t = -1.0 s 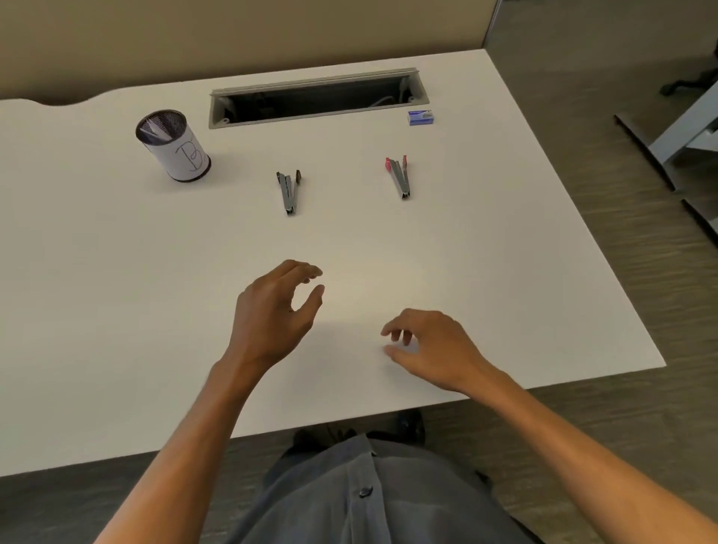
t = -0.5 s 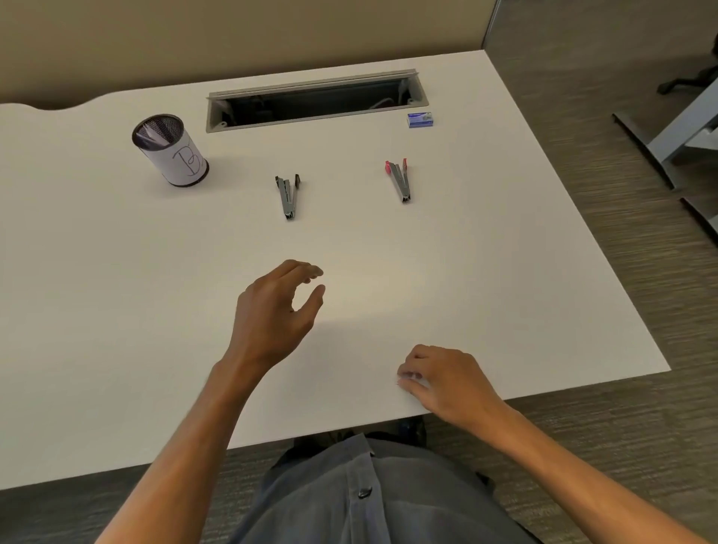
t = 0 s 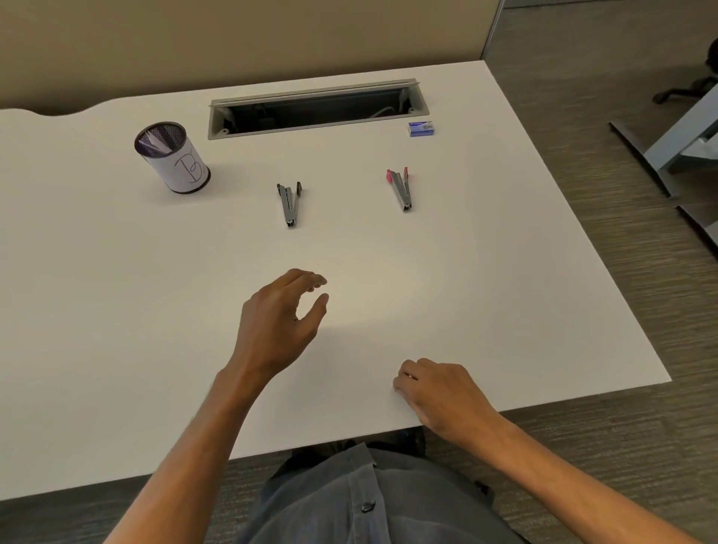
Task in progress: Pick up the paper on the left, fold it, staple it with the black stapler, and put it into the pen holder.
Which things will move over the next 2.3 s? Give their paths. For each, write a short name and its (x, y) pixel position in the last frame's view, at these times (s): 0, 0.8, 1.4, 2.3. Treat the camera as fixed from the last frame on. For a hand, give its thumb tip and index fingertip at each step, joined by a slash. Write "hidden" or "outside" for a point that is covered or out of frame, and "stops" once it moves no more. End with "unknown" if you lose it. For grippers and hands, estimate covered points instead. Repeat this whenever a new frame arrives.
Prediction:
small folded white paper: hidden hidden (408, 338) (211, 126)
left hand: (323, 295)/(326, 284) (323, 301)/(325, 289) (317, 303)/(319, 291) (238, 270)/(237, 259)
right hand: (419, 403)/(408, 400) (418, 404)/(413, 398) (380, 326)/(378, 336) (189, 124)/(196, 134)

